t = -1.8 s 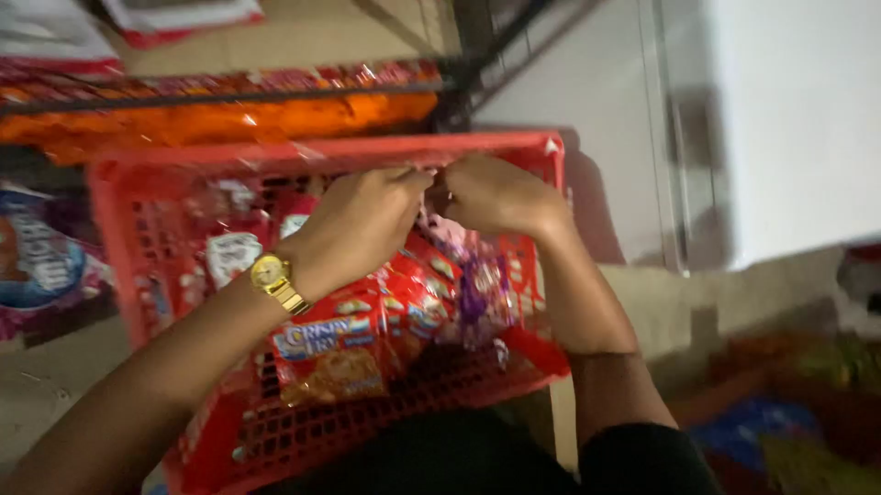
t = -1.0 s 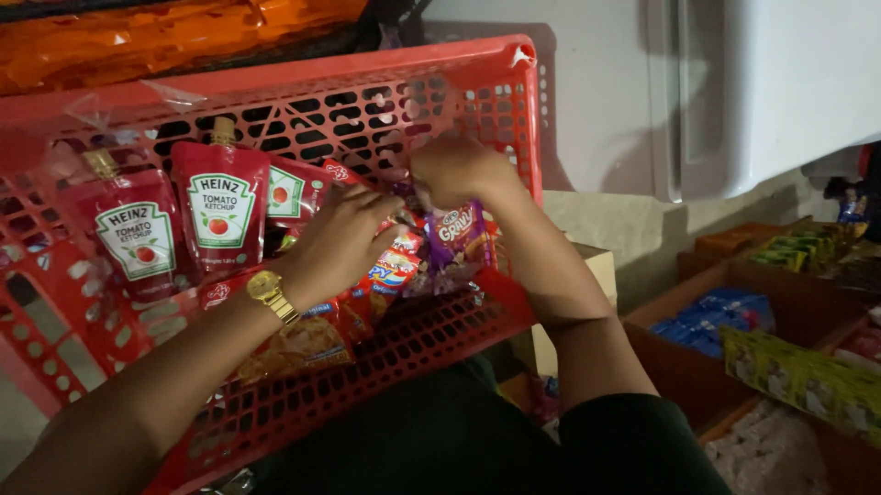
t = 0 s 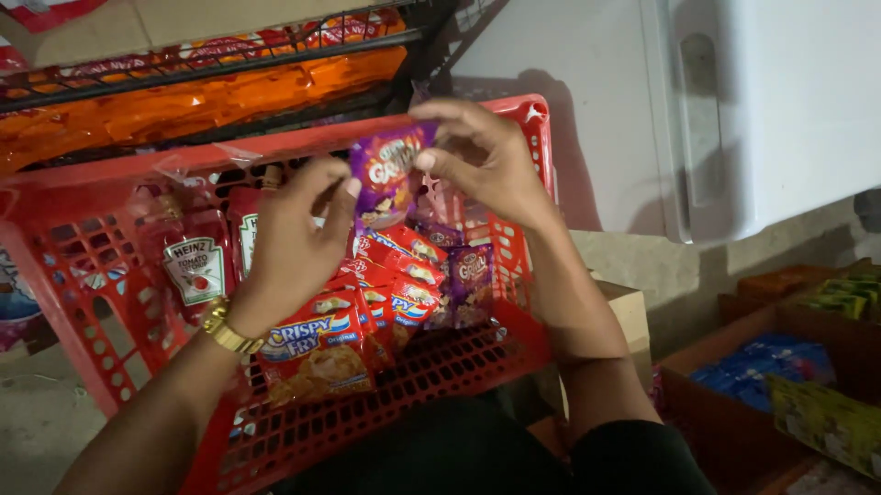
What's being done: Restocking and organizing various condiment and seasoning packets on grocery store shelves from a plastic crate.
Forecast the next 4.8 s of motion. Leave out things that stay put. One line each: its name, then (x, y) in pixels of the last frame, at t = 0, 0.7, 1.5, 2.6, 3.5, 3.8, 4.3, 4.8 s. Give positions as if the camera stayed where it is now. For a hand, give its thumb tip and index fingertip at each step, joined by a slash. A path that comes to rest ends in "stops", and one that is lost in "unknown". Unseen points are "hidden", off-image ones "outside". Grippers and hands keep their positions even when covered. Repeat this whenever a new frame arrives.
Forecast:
left hand: (358, 184)/(355, 177) (362, 195)/(362, 182) (359, 205)/(362, 193) unknown
right hand: (421, 161)/(417, 113) (387, 201)/(376, 174) (394, 202)/(387, 187) unknown

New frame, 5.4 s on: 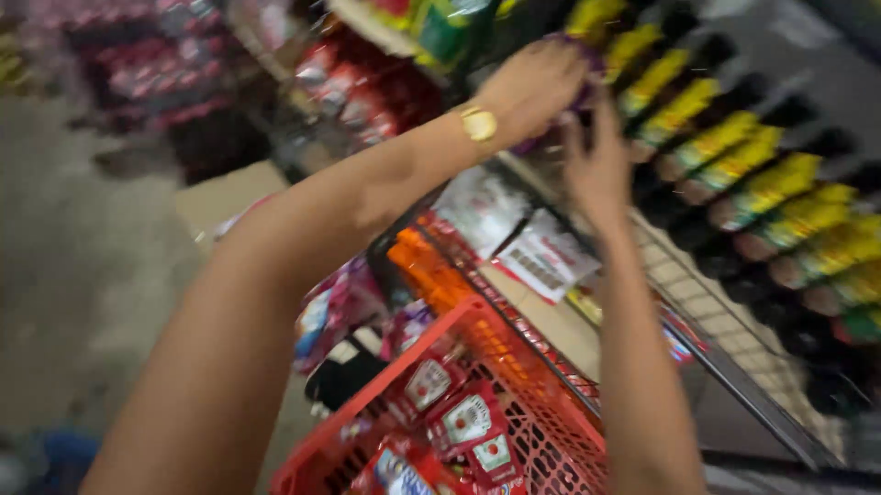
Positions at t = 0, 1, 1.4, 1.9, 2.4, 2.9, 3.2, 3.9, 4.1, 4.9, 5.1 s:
purple UFC gravy pouch: (578, 89) hidden hidden hidden hidden hidden hidden (612, 68) (612, 68) (612, 68) hidden
purple UFC gravy pouch: outside outside outside outside outside (583, 486) (584, 469) (653, 303) (701, 169) (605, 49) (600, 64)
left hand: (558, 105)/(579, 63) (526, 448)/(529, 444) (508, 465)/(510, 461) (518, 472)/(526, 467) outside/(548, 484) (586, 483)/(581, 480) (584, 468)/(585, 460) (637, 301)/(653, 288) (671, 157)/(704, 131) (549, 56)/outside (559, 70)/outside
right hand: (566, 116)/(596, 71) (559, 469)/(563, 475) outside outside (591, 490)/(591, 478) outside/(625, 478) (599, 487)/(609, 463) (688, 330)/(681, 329) (726, 190)/(715, 187) (614, 55)/(607, 58) (603, 64)/(597, 77)

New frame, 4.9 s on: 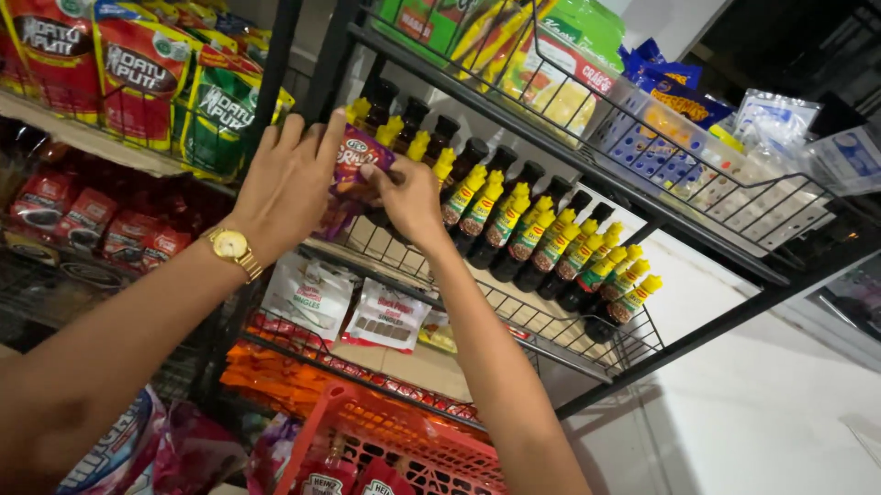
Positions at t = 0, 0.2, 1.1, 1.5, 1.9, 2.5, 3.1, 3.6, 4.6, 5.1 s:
purple UFC gravy pouch: (358, 165) (360, 174) (353, 188) (353, 192) (351, 192) (354, 198) (340, 207) (336, 203) (351, 197) (359, 200)
left hand: (315, 182)/(338, 114) (327, 191)/(348, 123) (336, 194)/(366, 160) (323, 192)/(361, 161) (323, 189)/(358, 161) (345, 186)/(357, 172) (345, 182)/(358, 166) (336, 176)/(346, 170) (340, 178)/(343, 173) (340, 185)/(360, 156)
right hand: (367, 166)/(364, 168) (363, 172)/(363, 181) (366, 182)/(374, 185) (359, 186)/(365, 187) (356, 190)/(368, 196) (367, 203)/(369, 208) (344, 207)/(345, 210) (346, 208)/(348, 213) (369, 218)/(367, 215) (393, 209)/(384, 197)

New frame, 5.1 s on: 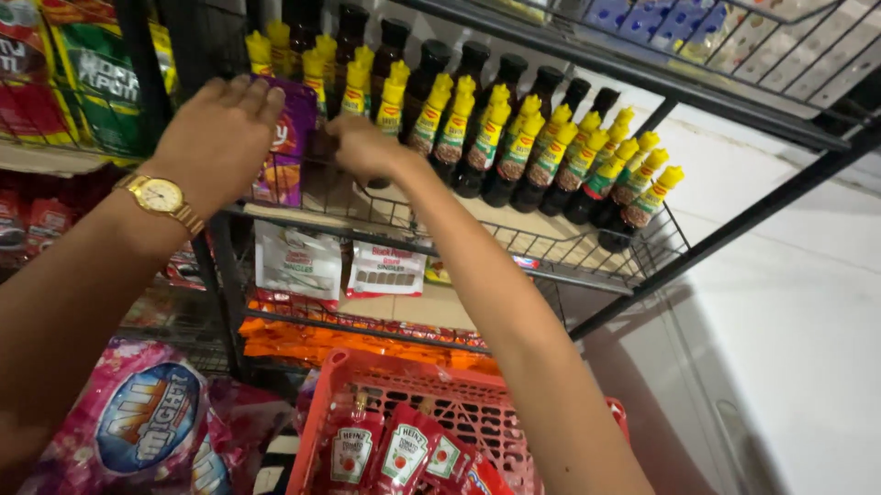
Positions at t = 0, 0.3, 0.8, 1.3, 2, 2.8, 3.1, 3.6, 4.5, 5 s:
purple UFC gravy pouch: (282, 143) hidden hidden hidden hidden hidden hidden hidden hidden (255, 188)
purple UFC gravy pouch: hidden hidden outside outside outside (476, 427) (479, 442) (485, 416) (487, 407) (442, 178)
purple UFC gravy pouch: hidden hidden hidden hidden outside (484, 472) stops

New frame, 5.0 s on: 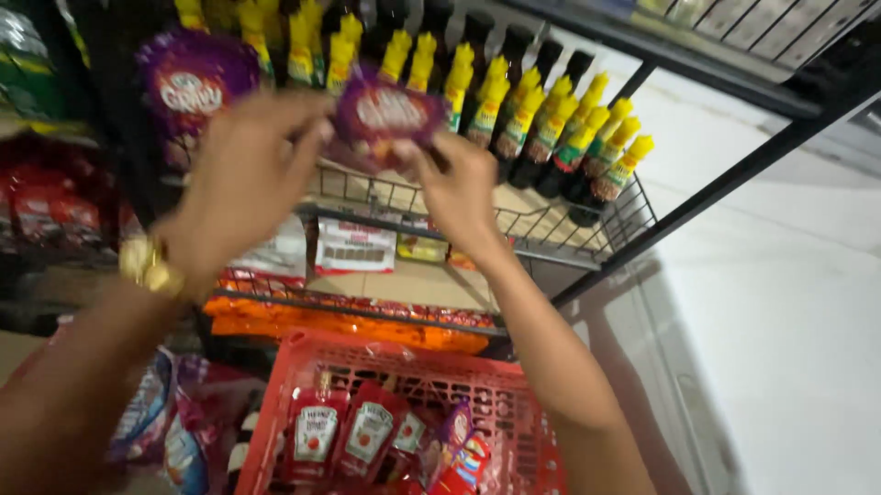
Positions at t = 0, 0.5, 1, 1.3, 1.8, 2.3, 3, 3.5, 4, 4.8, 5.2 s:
purple UFC gravy pouch: (387, 121) (308, 98) (297, 100) (292, 101) (294, 102) (292, 108) (289, 118) (303, 111) (300, 107) (308, 122) (308, 122)
left hand: (322, 132)/(334, 112) (280, 58)/(286, 33) (266, 76)/(270, 36) (265, 82)/(268, 45) (271, 82)/(270, 61) (265, 107)/(288, 61) (333, 246)/(347, 232) (380, 336)/(390, 330) (384, 333)/(390, 324) (391, 354)/(389, 315) (427, 346)/(434, 334)
right hand: (399, 146)/(401, 146) (335, 111)/(336, 122) (347, 122)/(345, 120) (328, 116)/(346, 132) (322, 118)/(350, 140) (337, 126)/(354, 142) (324, 135)/(326, 138) (343, 133)/(340, 136) (341, 131)/(334, 130) (334, 134)/(346, 141) (448, 310)/(455, 309)

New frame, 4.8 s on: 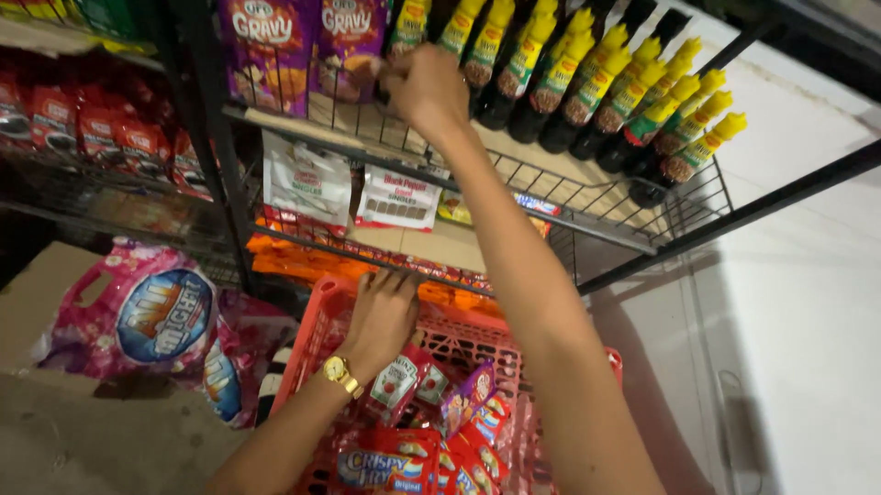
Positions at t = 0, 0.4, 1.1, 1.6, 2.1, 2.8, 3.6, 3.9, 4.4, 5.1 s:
purple UFC gravy pouch: (468, 396) (468, 396) (482, 379) (496, 333) (490, 336) (505, 244) (350, 23) (347, 26) (348, 41) (341, 38)
left hand: (415, 317)/(417, 278) (456, 315)/(464, 304) (464, 389)/(457, 381) (473, 346)/(467, 343) (481, 355)/(474, 350) (460, 271)/(459, 243) outside outside outside outside
right hand: (381, 77)/(393, 86) (487, 283)/(492, 283) (513, 389)/(511, 390) (496, 373)/(490, 361) (489, 369)/(483, 359) (505, 259)/(501, 258) (360, 37)/(377, 44) (362, 39)/(373, 41) (364, 57)/(382, 65) (343, 49)/(361, 51)

